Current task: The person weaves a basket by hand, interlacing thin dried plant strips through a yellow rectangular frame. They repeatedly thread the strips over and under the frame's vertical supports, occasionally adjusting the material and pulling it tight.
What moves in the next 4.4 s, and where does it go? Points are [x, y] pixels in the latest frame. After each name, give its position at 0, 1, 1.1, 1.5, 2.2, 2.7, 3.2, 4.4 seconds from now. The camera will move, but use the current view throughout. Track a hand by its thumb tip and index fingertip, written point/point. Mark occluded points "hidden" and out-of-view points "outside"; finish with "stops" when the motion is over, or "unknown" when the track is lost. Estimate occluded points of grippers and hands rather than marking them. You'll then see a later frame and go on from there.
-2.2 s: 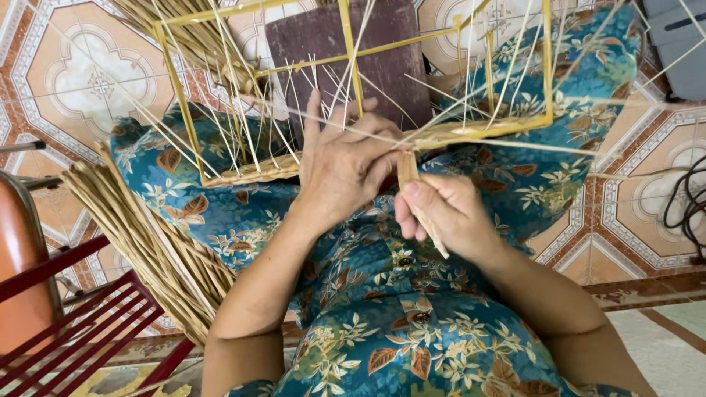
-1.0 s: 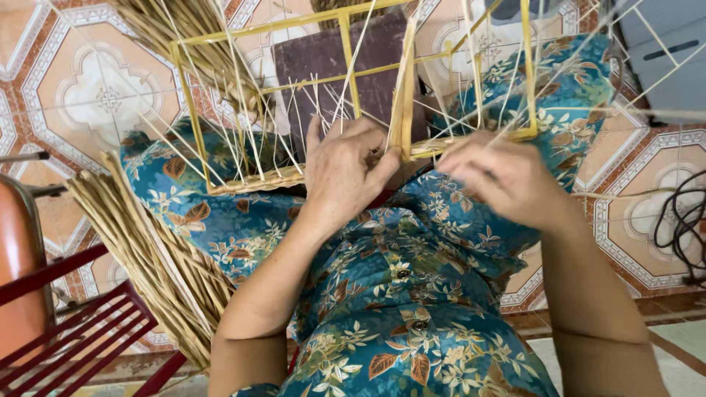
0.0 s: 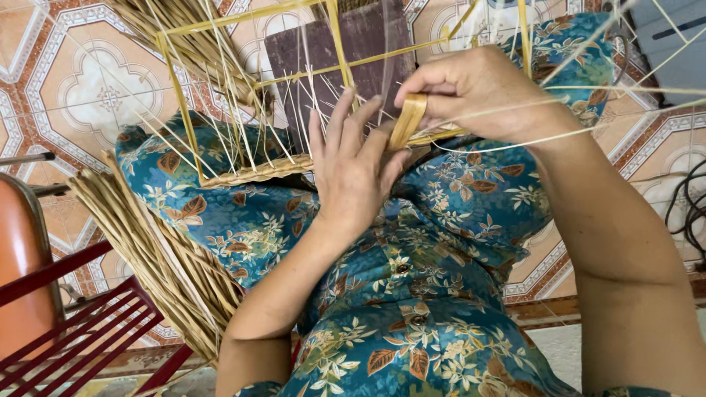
flat tan weaving strip: [409, 118] [409, 123] [409, 125] [413, 127] [413, 126] [434, 167] [431, 167] [418, 91]
left hand: [403, 158]/[387, 132] [405, 150]/[394, 128] [404, 151]/[392, 131] [402, 160]/[395, 140] [399, 140]/[394, 141] [400, 140]/[394, 138] [410, 153]/[420, 134] [412, 129]/[399, 138]
right hand: [410, 108]/[399, 102] [414, 116]/[407, 104] [415, 125]/[409, 112] [420, 138]/[417, 121] [443, 167]/[434, 160] [458, 200]/[459, 216] [456, 186]/[446, 171] [440, 118]/[418, 107]

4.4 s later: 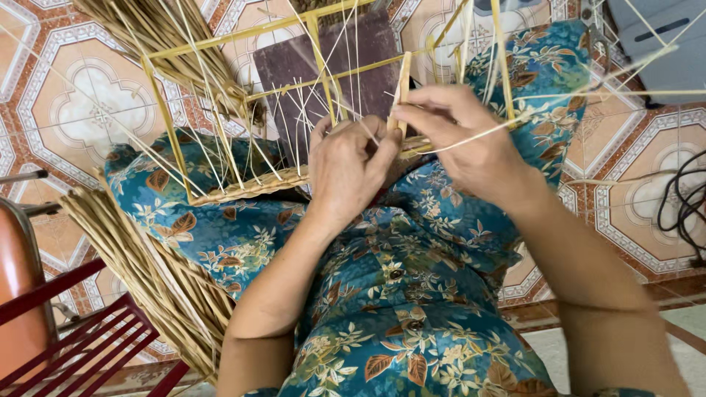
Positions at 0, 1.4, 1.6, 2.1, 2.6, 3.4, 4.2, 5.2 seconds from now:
flat tan weaving strip: [402, 97] [402, 128] [402, 132] [408, 134] [405, 126] [404, 142] [413, 165] [409, 128]
left hand: [398, 134]/[386, 143] [402, 156]/[389, 137] [402, 152]/[386, 132] [402, 152]/[393, 137] [404, 144]/[398, 135] [402, 141]/[386, 133] [400, 162]/[406, 135] [402, 142]/[383, 118]
right hand: [424, 122]/[401, 112] [416, 116]/[405, 103] [414, 118]/[406, 106] [411, 130]/[405, 122] [425, 126]/[414, 105] [413, 172]/[409, 172] [425, 179]/[417, 194] [418, 110]/[408, 106]

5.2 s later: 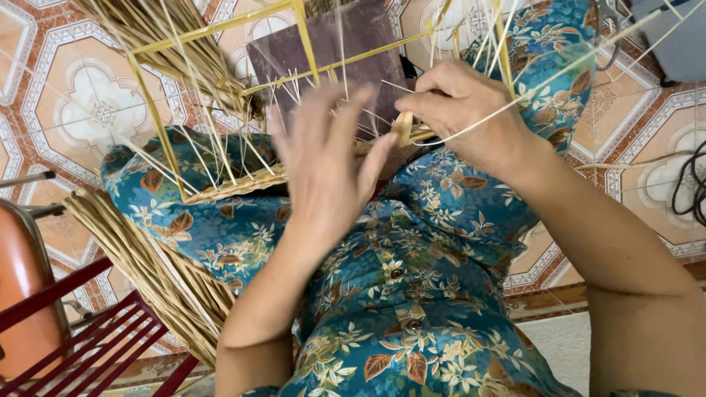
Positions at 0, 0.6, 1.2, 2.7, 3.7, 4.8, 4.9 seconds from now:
flat tan weaving strip: [403, 126] [403, 127] [405, 129] [416, 137] [413, 153] [420, 127] [405, 128]
left hand: [393, 142]/[373, 117] [415, 146]/[397, 122] [408, 144]/[391, 124] [404, 136]/[400, 130] [399, 128]/[405, 128] [414, 129]/[406, 126] [414, 133]/[406, 127]
right hand: [411, 106]/[400, 103] [414, 111]/[408, 102] [414, 114]/[416, 103] [424, 148]/[438, 140] [419, 174]/[423, 177] [437, 122]/[431, 102] [419, 125]/[417, 115]

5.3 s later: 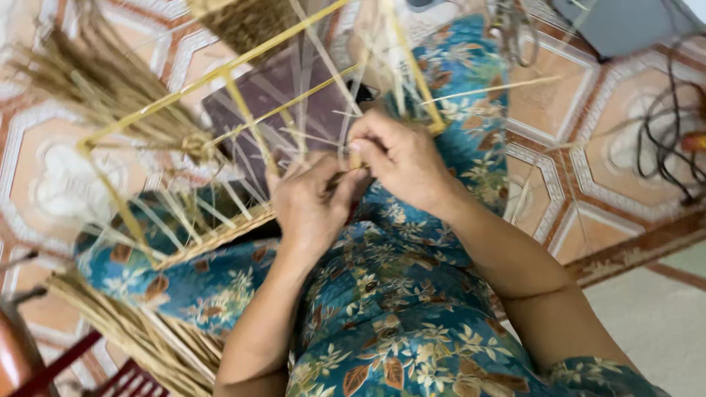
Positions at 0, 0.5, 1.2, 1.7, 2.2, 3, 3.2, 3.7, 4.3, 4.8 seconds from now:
yellow rectangular basket frame with woven side: [256, 132] [270, 142] [274, 104] [262, 110] [256, 113] [245, 119] [238, 120] [232, 122] [240, 100] [240, 100]
flat tan weaving strip: [355, 161] [345, 176] hidden hidden hidden hidden hidden hidden [316, 198] [316, 198]
long wide pale dried strip: hidden hidden hidden hidden hidden hidden hidden [63, 335] [213, 241] [333, 165]
left hand: [363, 175]/[347, 173] [348, 167]/[340, 155] [114, 298]/[94, 295] [140, 331]/[136, 341] [88, 361]/[84, 364] [113, 336]/[120, 331] [117, 338]/[116, 341] [90, 364]/[94, 365] [168, 368]/[150, 358] [239, 304]/[229, 290]
right hand: [354, 143]/[356, 142] [371, 170]/[359, 144] [392, 125]/[387, 132] [421, 127]/[413, 132] unknown

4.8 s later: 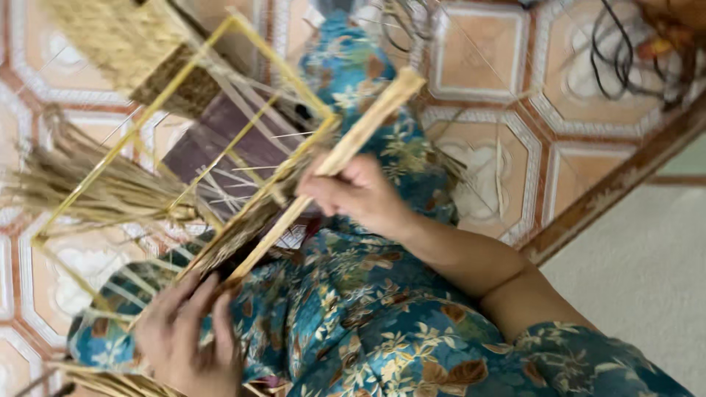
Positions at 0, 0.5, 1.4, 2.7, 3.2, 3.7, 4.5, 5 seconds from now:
long wide pale dried strip: [325, 171] [294, 214] [522, 105] hidden outside stops
small tied bundle of short dried stalks: hidden [481, 103] [481, 103] [482, 135] [476, 141] [499, 161] [592, 239] [539, 140]
left hand: [227, 302]/[216, 288] [227, 253]/[240, 223] [81, 242]/[114, 196] [435, 228]/[458, 207] [442, 230]/[463, 214] [447, 228]/[467, 215] [498, 269]/[509, 219] [534, 121]/[552, 131]
right hand: [308, 188]/[305, 194] [321, 227]/[304, 214] [630, 130]/[619, 121] [496, 168]/[497, 164] [472, 168]/[483, 172] [476, 207]/[479, 208] [699, 343]/[699, 320] [585, 234]/[599, 212]

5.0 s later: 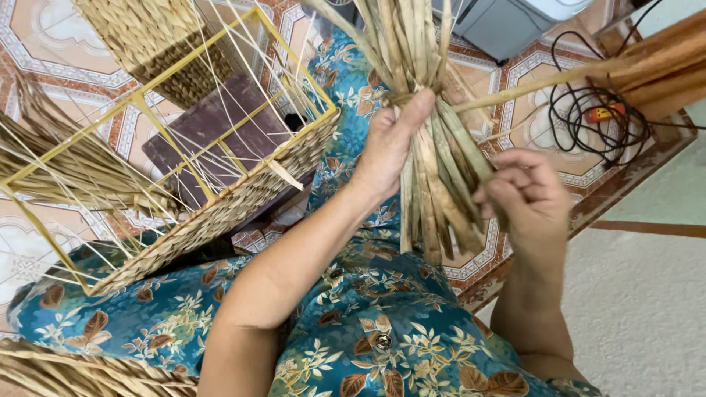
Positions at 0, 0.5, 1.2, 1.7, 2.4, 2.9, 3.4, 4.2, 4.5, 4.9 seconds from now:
small tied bundle of short dried stalks: [419, 110] [360, 69] [400, 110] [471, 13] outside stops
short greenish dried stalk: [469, 149] [504, 168] [430, 128] [504, 13] [480, 34] [348, 150] [252, 217] [237, 231] [243, 234] [257, 227]
left hand: [424, 101]/[445, 106] [362, 44]/[373, 36] [420, 111]/[406, 90] [396, 146]/[402, 136] [400, 153]/[398, 129] [298, 194]/[286, 174] [256, 228]/[236, 226] [243, 241]/[223, 237] [247, 242]/[231, 238] [257, 238]/[242, 236]
right hand: [496, 180]/[501, 160] [549, 207]/[539, 188] [405, 196]/[433, 131] [471, 45]/[482, 30] [480, 49]/[463, 50] [357, 194]/[349, 198] [263, 223]/[256, 204] [249, 226]/[237, 217] [252, 223]/[244, 219] [262, 210]/[260, 206]

